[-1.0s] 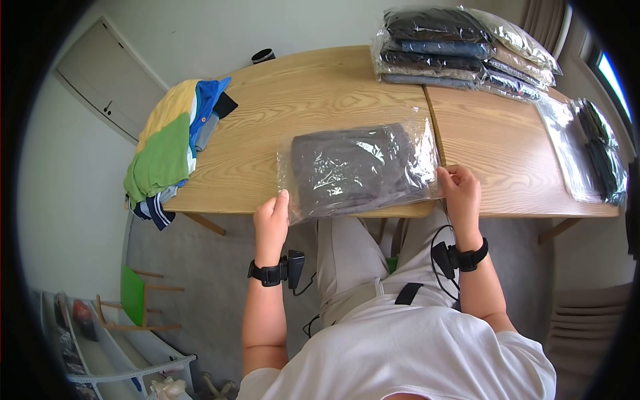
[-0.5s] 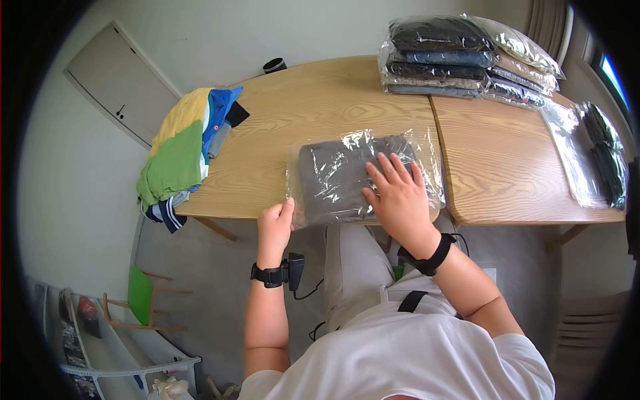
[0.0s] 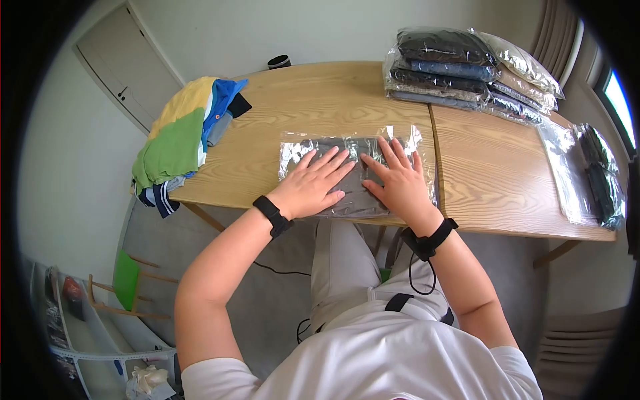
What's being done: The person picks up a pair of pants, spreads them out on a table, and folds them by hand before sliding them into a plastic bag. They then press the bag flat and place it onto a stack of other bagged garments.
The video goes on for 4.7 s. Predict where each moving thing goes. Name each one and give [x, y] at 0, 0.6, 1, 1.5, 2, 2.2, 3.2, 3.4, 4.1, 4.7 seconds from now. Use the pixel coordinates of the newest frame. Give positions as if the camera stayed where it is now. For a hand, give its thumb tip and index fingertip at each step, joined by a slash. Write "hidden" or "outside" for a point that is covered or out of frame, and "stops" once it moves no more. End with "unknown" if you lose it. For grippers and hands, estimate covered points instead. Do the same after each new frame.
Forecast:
gray pants in clear plastic bag: [355, 176] [356, 178] [355, 177] [356, 176] [355, 174] [355, 174] [358, 174] [359, 184] [332, 151] [369, 184]
right hand: [367, 180]/[368, 155] [367, 182]/[367, 162] [366, 179]/[368, 157] [365, 189]/[368, 169] [368, 186]/[370, 167] [367, 186]/[369, 167] [413, 193]/[412, 172] [424, 210]/[418, 171] [382, 164]/[388, 145] [435, 180]/[447, 170]

